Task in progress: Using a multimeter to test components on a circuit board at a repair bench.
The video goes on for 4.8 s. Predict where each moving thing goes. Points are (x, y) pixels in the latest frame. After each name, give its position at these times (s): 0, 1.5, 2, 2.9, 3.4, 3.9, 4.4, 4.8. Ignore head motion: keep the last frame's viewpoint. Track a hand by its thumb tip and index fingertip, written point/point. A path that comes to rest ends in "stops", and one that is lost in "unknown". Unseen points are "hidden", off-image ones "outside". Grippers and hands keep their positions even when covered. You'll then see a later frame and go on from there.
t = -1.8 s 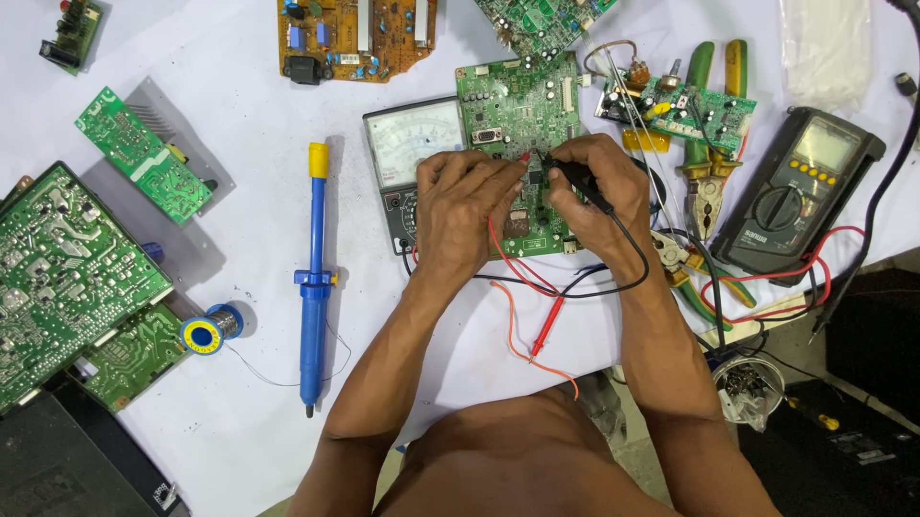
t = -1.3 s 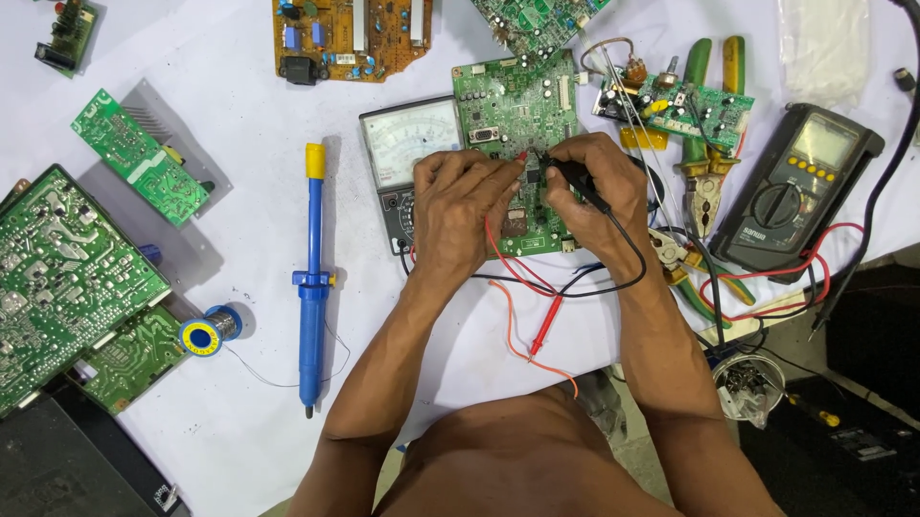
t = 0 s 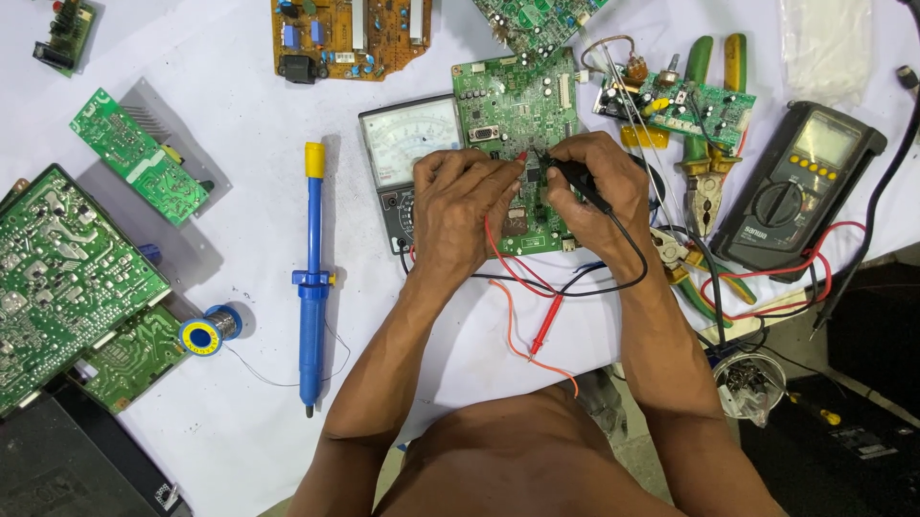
right hand: (554, 164)/(557, 157) (559, 163)/(561, 155) (561, 163)/(563, 156) (553, 167)/(557, 161) (543, 168)/(552, 159) (547, 168)/(553, 160) (535, 168)/(538, 161) (544, 157)/(547, 148)

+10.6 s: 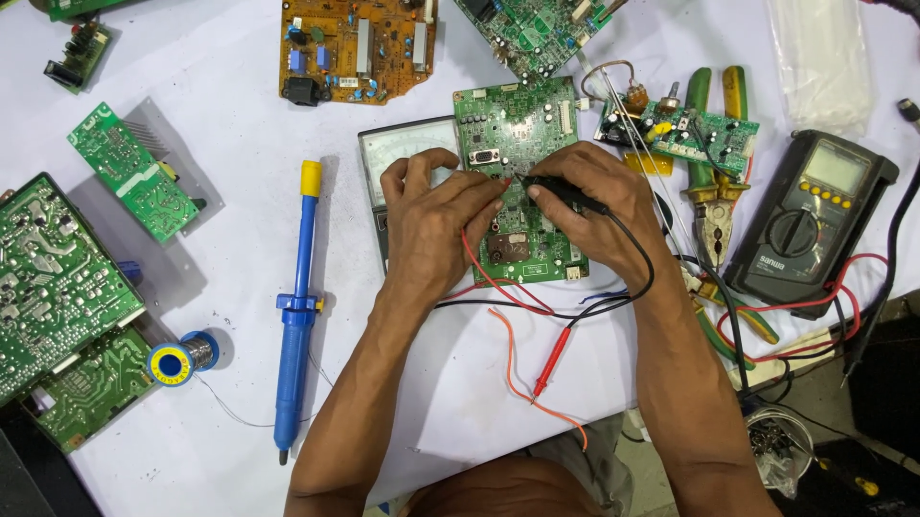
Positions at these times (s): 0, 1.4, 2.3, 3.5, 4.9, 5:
right hand: (535, 185)/(533, 176) (533, 190)/(535, 178) (535, 178)/(538, 171) (529, 175)/(527, 162) (538, 169)/(535, 158) (537, 170)/(534, 160)

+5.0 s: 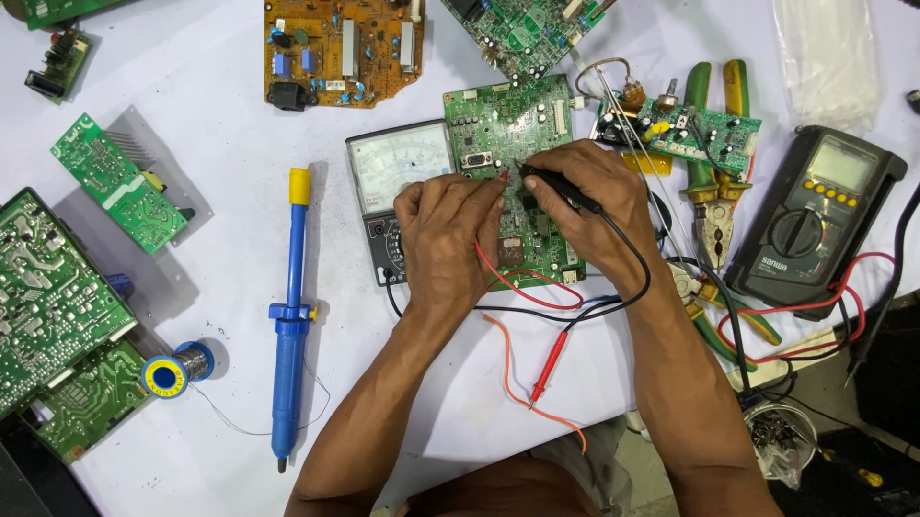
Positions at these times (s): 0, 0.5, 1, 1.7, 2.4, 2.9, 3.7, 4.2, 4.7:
right hand: (530, 176)/(528, 165) (524, 181)/(523, 166) (522, 180)/(519, 166) (523, 181)/(520, 170) (525, 189)/(528, 181) (526, 186)/(530, 180) (528, 189)/(529, 184) stops

